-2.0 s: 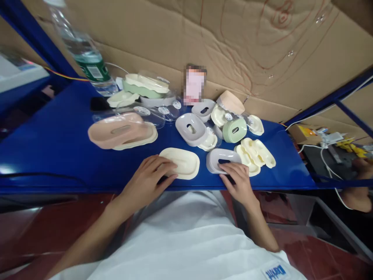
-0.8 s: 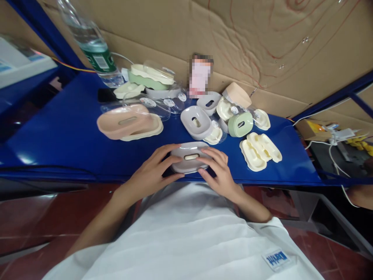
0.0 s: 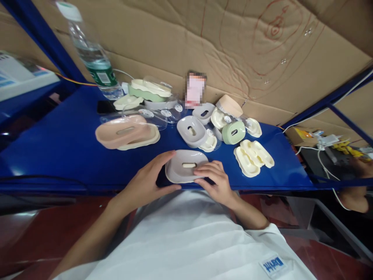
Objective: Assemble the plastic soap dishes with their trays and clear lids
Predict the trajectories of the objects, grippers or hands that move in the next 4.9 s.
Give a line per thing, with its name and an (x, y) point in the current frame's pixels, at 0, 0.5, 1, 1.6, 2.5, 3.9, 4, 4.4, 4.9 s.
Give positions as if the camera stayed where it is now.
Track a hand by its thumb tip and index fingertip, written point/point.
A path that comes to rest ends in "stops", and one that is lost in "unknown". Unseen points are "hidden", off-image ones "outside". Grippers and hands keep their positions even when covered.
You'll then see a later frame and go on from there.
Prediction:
purple slotted soap dish: (188, 166) (188, 165) (190, 163) (215, 116) (211, 132) (185, 159) (185, 159) (181, 156) (184, 158)
cream oval tray: (186, 178) (187, 178) (189, 182) (176, 154) (177, 155) (183, 170) (183, 171) (180, 166) (183, 169)
clear lid with sticker: (147, 118) (147, 118) (147, 118) (147, 118) (153, 125) (158, 132) stops
left hand: (179, 186)/(174, 154) (177, 182)/(172, 154) (172, 176)/(171, 159) (170, 169)/(174, 159) (151, 132)/(154, 123) (175, 174)/(180, 156) (175, 174)/(181, 160) (173, 171)/(178, 163) (173, 171)/(179, 163)
right hand: (194, 181)/(192, 175) (198, 179)/(194, 178) (206, 171)/(202, 166) (221, 124)/(215, 121) (190, 167)/(185, 163) (193, 177)/(183, 166) (192, 179)/(182, 166) (192, 173)/(182, 164) (202, 149)/(206, 133)

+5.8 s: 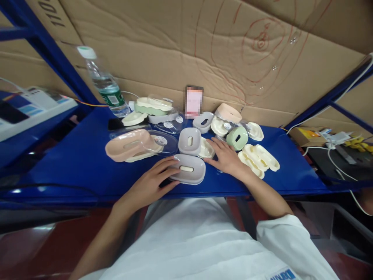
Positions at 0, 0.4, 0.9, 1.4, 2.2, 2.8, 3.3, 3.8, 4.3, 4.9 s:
purple slotted soap dish: (188, 168) (187, 172) (187, 171) (187, 171) (185, 172) (185, 173) (207, 166) (278, 150) stops
clear lid with sticker: (208, 149) (187, 168) (187, 168) (186, 168) (184, 169) (186, 169) (207, 163) (278, 147) stops
left hand: (177, 181)/(182, 174) (179, 185)/(183, 167) (180, 188)/(182, 162) (181, 186)/(181, 160) (179, 185)/(178, 161) (179, 186)/(176, 162) (177, 182)/(180, 161) (178, 181)/(182, 170) (172, 174)/(178, 162) (177, 179)/(180, 169)
right hand: (204, 158)/(206, 140) (189, 188)/(179, 165) (191, 189)/(182, 165) (181, 182)/(180, 161) (185, 188)/(174, 170) (186, 187)/(175, 170) (212, 182)/(204, 154) (275, 148)/(280, 143) (188, 164)/(182, 148) (192, 164)/(185, 151)

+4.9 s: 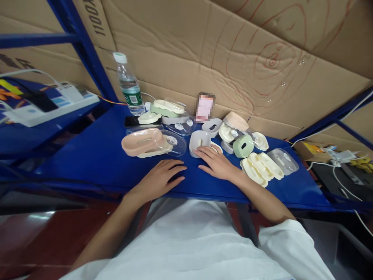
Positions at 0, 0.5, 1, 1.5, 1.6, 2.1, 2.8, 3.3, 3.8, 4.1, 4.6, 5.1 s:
purple slotted soap dish: (199, 143) (199, 143) (194, 151) (201, 153) (201, 153) (198, 154) (194, 153) (193, 153) (193, 153) (192, 154) stops
cream oval tray: (214, 149) (215, 149) (207, 166) (204, 167) (204, 167) (199, 167) (193, 163) (192, 163) hidden hidden hidden hidden
clear lid with sticker: (170, 143) (170, 143) (170, 143) (170, 143) (170, 143) (170, 143) (170, 143) (160, 147) (159, 142) (169, 152) (187, 161) (193, 152)
pink slotted soap dish: (143, 142) (143, 142) (143, 142) (143, 142) (143, 142) (143, 142) (143, 142) (143, 142) (134, 139) (135, 141) stops
left hand: (184, 178)/(187, 169) (183, 178)/(187, 170) (183, 177)/(188, 167) (183, 178)/(187, 170) (183, 178)/(187, 170) (183, 178)/(188, 170) (184, 177)/(188, 170) (162, 163)/(163, 146) (158, 155)/(155, 143) (166, 162)/(167, 152) (178, 175)/(181, 159) (185, 166)/(188, 148)
right hand: (199, 166)/(193, 152) (200, 164)/(193, 152) (202, 164)/(195, 160) (201, 170)/(200, 155) (200, 168)/(199, 155) (198, 173)/(195, 157) (197, 170)/(190, 158) (198, 169)/(189, 159) (198, 169)/(190, 158) (198, 170)/(193, 151) (197, 173)/(196, 145) (198, 168)/(196, 148)

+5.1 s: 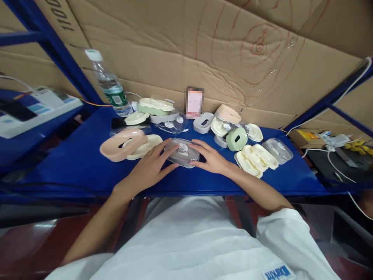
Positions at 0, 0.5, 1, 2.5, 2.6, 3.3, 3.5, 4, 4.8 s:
purple slotted soap dish: (183, 154) (181, 154) (180, 154) (292, 155) stops
clear lid with sticker: (183, 150) (182, 150) (180, 151) (292, 152) stops
green slotted soap dish: (237, 139) (237, 139) (237, 139) (237, 139) (237, 139) (237, 139) (237, 139) (230, 134) (192, 160)
cream oval tray: (248, 164) (248, 164) (248, 164) (248, 164) (248, 164) (223, 171) (221, 179) (192, 166) (193, 171)
cream oval tray: (255, 158) (255, 158) (255, 158) (255, 158) (255, 158) (231, 164) (231, 159) (241, 158) (241, 158)
cream oval tray: (266, 156) (266, 156) (266, 156) (266, 156) (266, 156) (240, 158) (247, 156) (257, 154) (257, 154)
left hand: (176, 165)/(178, 146) (173, 163)/(175, 145) (169, 160)/(172, 153) (173, 169)/(176, 161) (173, 169)/(175, 161) (208, 202)/(219, 192) (212, 198)/(223, 198) (183, 176)/(192, 167) (181, 174)/(186, 156)
right hand: (190, 165)/(186, 145) (188, 167)/(188, 147) (189, 166)/(182, 150) (295, 157)/(296, 151) (278, 162)/(278, 156) (225, 183)/(221, 172) (236, 175)/(232, 167) (225, 142)/(232, 134) (207, 168)/(202, 158)

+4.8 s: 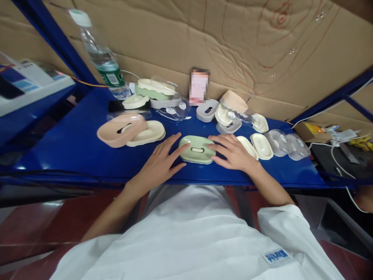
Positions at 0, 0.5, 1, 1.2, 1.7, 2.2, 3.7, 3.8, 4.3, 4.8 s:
green slotted soap dish: (197, 149) (197, 144) (196, 141) (196, 143) (195, 144) (194, 147) (191, 149) (191, 149) (189, 151) (187, 151)
cream oval tray: (197, 161) (195, 156) (195, 152) (195, 154) (194, 154) (194, 157) (190, 160) (190, 160) hidden hidden
clear lid with sticker: (177, 108) (177, 108) (177, 108) (177, 108) (177, 108) (177, 108) (189, 130) (190, 141) (189, 146) (187, 147)
left hand: (183, 163)/(189, 145) (184, 163)/(190, 147) (184, 163)/(189, 145) (183, 161)/(190, 145) (183, 161)/(189, 148) (183, 161)/(185, 154) (181, 143)/(185, 130) (177, 153)/(183, 141) (180, 160)/(184, 148) (180, 161)/(182, 147)
right hand: (210, 158)/(205, 148) (207, 156)/(199, 151) (205, 153)/(196, 146) (206, 153)/(197, 146) (203, 156)/(196, 148) (204, 159)/(197, 146) (207, 157)/(203, 134) (206, 159)/(202, 135) (205, 159)/(196, 145) (202, 162)/(194, 148)

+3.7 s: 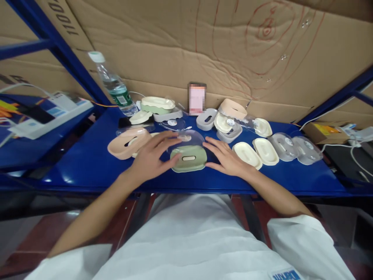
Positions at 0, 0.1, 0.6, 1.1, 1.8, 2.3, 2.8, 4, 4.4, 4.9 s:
green slotted soap dish: (189, 158) (189, 158) (188, 159) (187, 159) (187, 161) (188, 161) (189, 162) (282, 122) stops
clear lid with sticker: (186, 140) (187, 150) (188, 155) (187, 156) (187, 158) (188, 157) (189, 158) (283, 120) stops
left hand: (179, 152)/(183, 140) (175, 162)/(180, 150) (180, 169)/(184, 156) (180, 170)/(182, 156) (180, 173)/(181, 151) (180, 172)/(181, 150) (180, 173)/(181, 150) (175, 168)/(180, 157) (216, 159)/(215, 156) (195, 140)/(196, 144)
right hand: (206, 165)/(200, 143) (205, 167)/(200, 143) (205, 167)/(195, 153) (202, 170)/(193, 156) (202, 171)/(193, 154) (202, 173)/(194, 150) (200, 176)/(193, 149) (278, 122)/(287, 122) (233, 128)/(235, 125) (226, 137)/(224, 127)

